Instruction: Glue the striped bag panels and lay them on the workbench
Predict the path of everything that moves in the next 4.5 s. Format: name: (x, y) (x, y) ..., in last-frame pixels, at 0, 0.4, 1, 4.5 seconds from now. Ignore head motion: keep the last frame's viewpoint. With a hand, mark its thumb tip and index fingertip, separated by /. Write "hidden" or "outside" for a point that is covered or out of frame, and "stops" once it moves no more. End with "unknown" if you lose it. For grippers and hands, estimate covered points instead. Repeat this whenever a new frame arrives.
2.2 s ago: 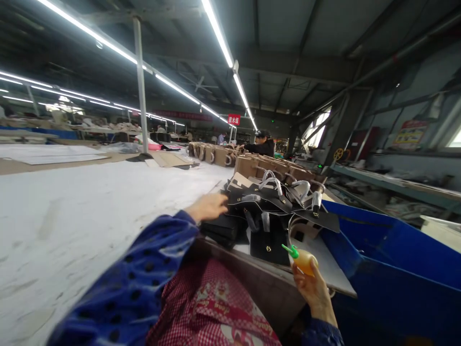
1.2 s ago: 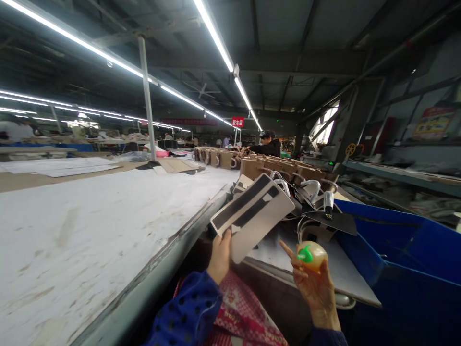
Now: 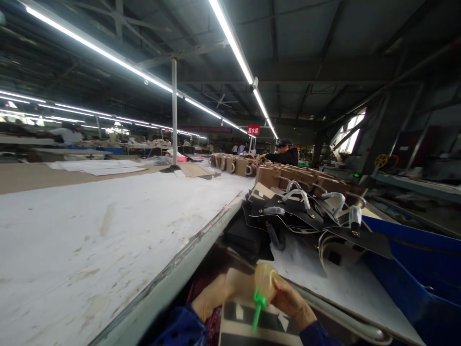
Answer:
glue bottle with green nozzle: (264, 284) (273, 265) (272, 262) (320, 252)
beige and black striped bag panel: (252, 315) (253, 325) (253, 323) (251, 284)
left hand: (241, 288)/(244, 285) (238, 302)/(240, 301) (236, 312)/(238, 301) (210, 299)/(212, 290)
right hand: (272, 280)/(261, 279) (278, 263)/(269, 259) (275, 261)/(270, 258) (296, 253)/(330, 246)

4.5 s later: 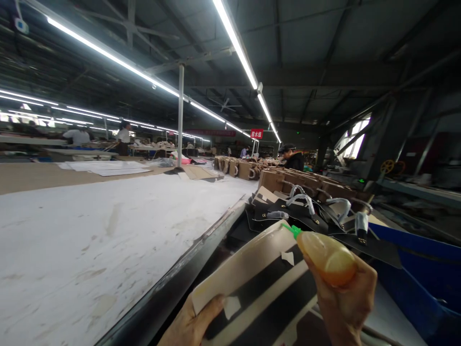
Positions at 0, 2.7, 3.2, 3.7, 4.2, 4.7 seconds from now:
glue bottle with green nozzle: (328, 259) (340, 267) (301, 232) (312, 229) (344, 254) (351, 271)
beige and black striped bag panel: (256, 288) hidden hidden (56, 212) stops
beige and black striped bag panel: hidden hidden hidden hidden (292, 233) (301, 265)
right hand: (302, 259)/(337, 252) (344, 264)/(334, 260) (306, 226)/(293, 228) (323, 229)/(305, 225) (352, 252)/(335, 246) (364, 271)/(339, 260)

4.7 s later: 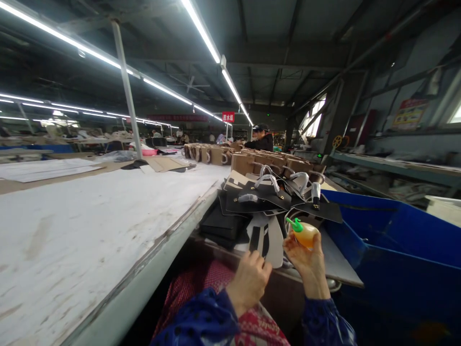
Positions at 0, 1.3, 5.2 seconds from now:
glue bottle with green nozzle: (305, 235) hidden (279, 258)
beige and black striped bag panel: (265, 240) (253, 261) (235, 274)
left hand: (262, 273)/(265, 274) (233, 252)/(236, 256) (201, 278)/(205, 267)

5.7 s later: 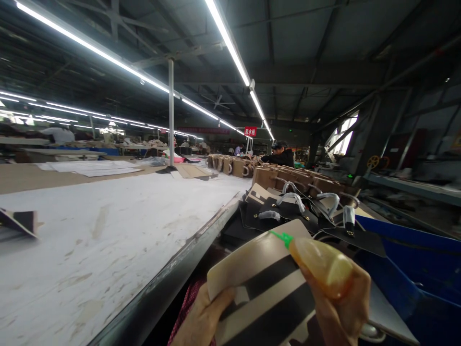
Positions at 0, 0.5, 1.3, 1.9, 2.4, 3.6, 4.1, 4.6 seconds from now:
glue bottle with green nozzle: (321, 265) (328, 276) (350, 279) (332, 283) (317, 282) hidden hidden (347, 280)
beige and black striped bag panel: (263, 288) (262, 292) (261, 297) (255, 297) (256, 297) (237, 223) (168, 215) (105, 208)
right hand: (303, 268)/(334, 258) (308, 277)/(337, 266) (324, 272)/(365, 268) (310, 287)/(342, 274) (301, 278)/(328, 266) unknown

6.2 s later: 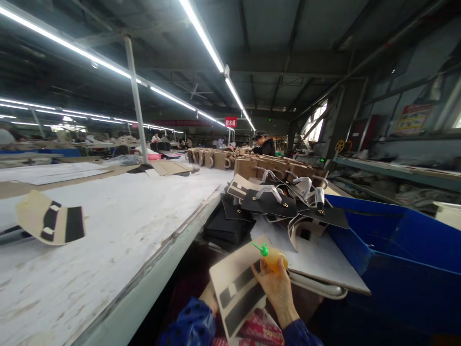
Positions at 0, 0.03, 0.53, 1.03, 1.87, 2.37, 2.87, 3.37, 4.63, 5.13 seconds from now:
glue bottle with green nozzle: (274, 259) (274, 259) (268, 258) (267, 267) (273, 281) (290, 259) (266, 284) (290, 258) (310, 258) (308, 263)
beige and black striped bag panel: (240, 286) (242, 288) (240, 289) (271, 291) (265, 266) (255, 271) (255, 263) (246, 269) hidden hidden
left hand: (227, 255)/(239, 257) (222, 258)/(237, 261) (234, 288)/(235, 283) (242, 285)/(246, 276) (238, 272)/(242, 264) (231, 275)/(231, 263) (229, 276)/(231, 263) (220, 275)/(223, 270) unknown
right hand: (280, 257)/(274, 255) (279, 257)/(273, 255) (272, 255)/(267, 253) (261, 277)/(272, 255) (263, 282)/(284, 261) (271, 265)/(296, 255) (261, 279)/(282, 257) (271, 266)/(298, 254) (284, 268)/(318, 257) (290, 260)/(318, 251)

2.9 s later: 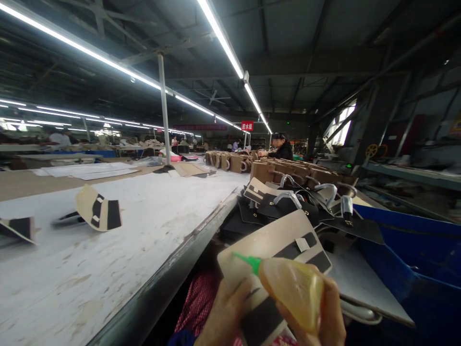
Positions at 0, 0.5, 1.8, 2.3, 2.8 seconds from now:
glue bottle with green nozzle: (292, 289) (318, 266) (342, 270) (339, 275) (350, 266)
beige and black striped bag panel: (274, 269) (264, 275) hidden hidden (264, 295)
left hand: (252, 277)/(251, 265) (243, 275)/(243, 271) unknown
right hand: (287, 284)/(309, 264) (297, 272)/(327, 264) (312, 276)/(350, 269) (318, 269)/(351, 263) (324, 261)/(364, 263)

